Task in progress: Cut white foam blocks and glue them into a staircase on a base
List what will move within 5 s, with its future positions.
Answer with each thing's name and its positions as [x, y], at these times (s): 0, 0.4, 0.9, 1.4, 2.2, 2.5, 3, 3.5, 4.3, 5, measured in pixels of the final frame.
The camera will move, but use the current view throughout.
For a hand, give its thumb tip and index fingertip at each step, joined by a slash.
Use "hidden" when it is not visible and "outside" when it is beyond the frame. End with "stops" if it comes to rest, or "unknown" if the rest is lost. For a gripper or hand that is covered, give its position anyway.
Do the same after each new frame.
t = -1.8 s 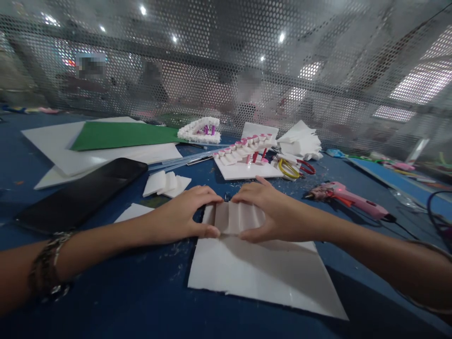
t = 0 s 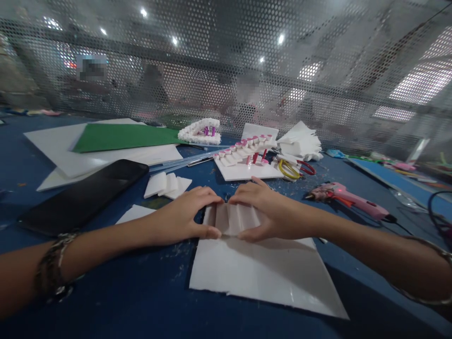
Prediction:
left hand: [225, 235]/[224, 207] [225, 235]/[224, 207] [224, 233]/[224, 207] [223, 234]/[222, 204] [221, 232]/[226, 203] [222, 232]/[226, 219] [222, 243]/[226, 232] [238, 228]/[237, 208] [234, 230]/[230, 213] [237, 230]/[231, 213]
right hand: [239, 240]/[227, 209] [236, 239]/[227, 206] [231, 236]/[226, 209] [232, 239]/[226, 207] [233, 238]/[232, 213] [235, 240]/[233, 217] [245, 249]/[231, 199] [245, 238]/[241, 210] [246, 237]/[235, 215] [250, 237]/[239, 207]

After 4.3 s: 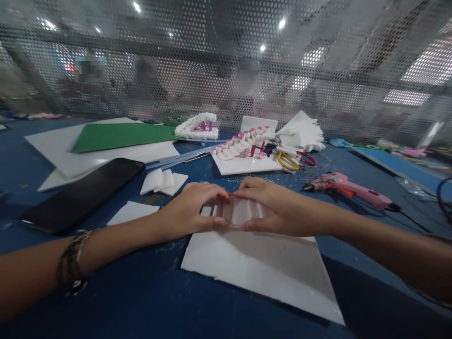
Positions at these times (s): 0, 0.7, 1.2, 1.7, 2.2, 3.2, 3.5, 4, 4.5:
left hand: [228, 223]/[226, 206] [231, 223]/[227, 206] [230, 224]/[227, 206] [232, 224]/[227, 206] [229, 223]/[229, 206] [232, 226]/[228, 206] [230, 225]/[228, 205] [230, 223]/[227, 207] [234, 224]/[234, 203]
right hand: [241, 230]/[230, 208] [243, 229]/[235, 200] [236, 227]/[236, 205] [238, 227]/[234, 206] [231, 224]/[234, 205] [235, 226]/[234, 207] [235, 225]/[230, 207] [246, 238]/[234, 189] [265, 230]/[253, 210]

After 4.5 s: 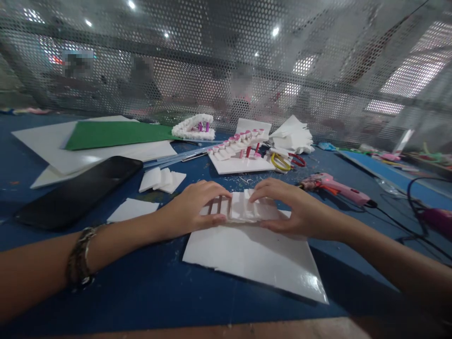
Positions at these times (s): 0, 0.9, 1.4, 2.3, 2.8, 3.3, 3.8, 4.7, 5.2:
left hand: [232, 218]/[232, 200] [233, 221]/[234, 204] [229, 218]/[225, 200] [228, 226]/[224, 193] [234, 229]/[238, 203] [232, 229]/[236, 205] [233, 227]/[236, 205] stops
right hand: [260, 223]/[249, 206] [258, 226]/[247, 211] [257, 227]/[245, 209] [324, 170]/[309, 169] [254, 220]/[240, 192] [249, 225]/[237, 197] [249, 227]/[239, 199] [248, 225]/[243, 198] [293, 175]/[280, 164]

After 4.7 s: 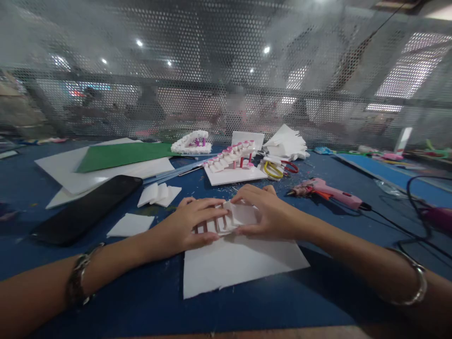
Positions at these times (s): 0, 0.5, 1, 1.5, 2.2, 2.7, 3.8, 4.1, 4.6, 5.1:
pink hot glue gun: [324, 190] [325, 190] [325, 190] [306, 188] [275, 184] [276, 188] [281, 181] [278, 184] [281, 180] [280, 178]
left hand: [220, 236]/[227, 213] [220, 233]/[226, 211] [237, 225]/[230, 192] [235, 225]/[229, 195] [231, 231]/[228, 200] stops
right hand: [236, 234]/[232, 207] [270, 182]/[263, 173] [342, 198]/[343, 204] unknown

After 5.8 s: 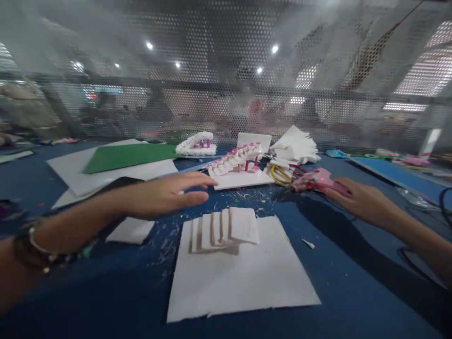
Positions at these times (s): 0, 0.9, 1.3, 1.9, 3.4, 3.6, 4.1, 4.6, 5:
pink hot glue gun: [319, 182] [321, 195] stops
small white foam block: [158, 188] [169, 172] [261, 191] [261, 182] [264, 187] [264, 197] [263, 220] [256, 222] [253, 223]
left hand: [207, 198]/[213, 188] [172, 174]/[183, 159] [271, 149]/[280, 192] [263, 179]/[271, 208] [257, 208]/[237, 219] [258, 215]/[243, 221] [242, 249]/[240, 204] [237, 242]/[236, 215] [238, 239]/[238, 213]
right hand: [323, 188]/[329, 194] [328, 180]/[326, 165] [276, 208]/[219, 194] [260, 205]/[252, 179] [262, 213]/[257, 172] [267, 222]/[259, 187] [269, 243]/[258, 221] [259, 247]/[253, 222] [257, 247]/[250, 222]

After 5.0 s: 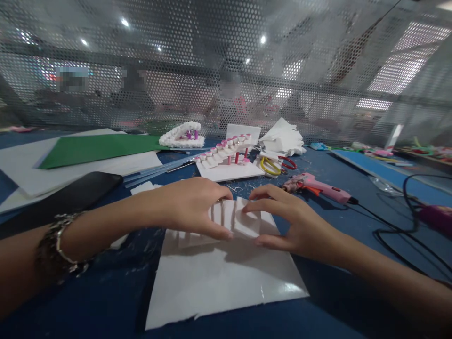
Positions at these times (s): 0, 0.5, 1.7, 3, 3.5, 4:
white foam staircase on base: [218, 235] [221, 233] [226, 234] stops

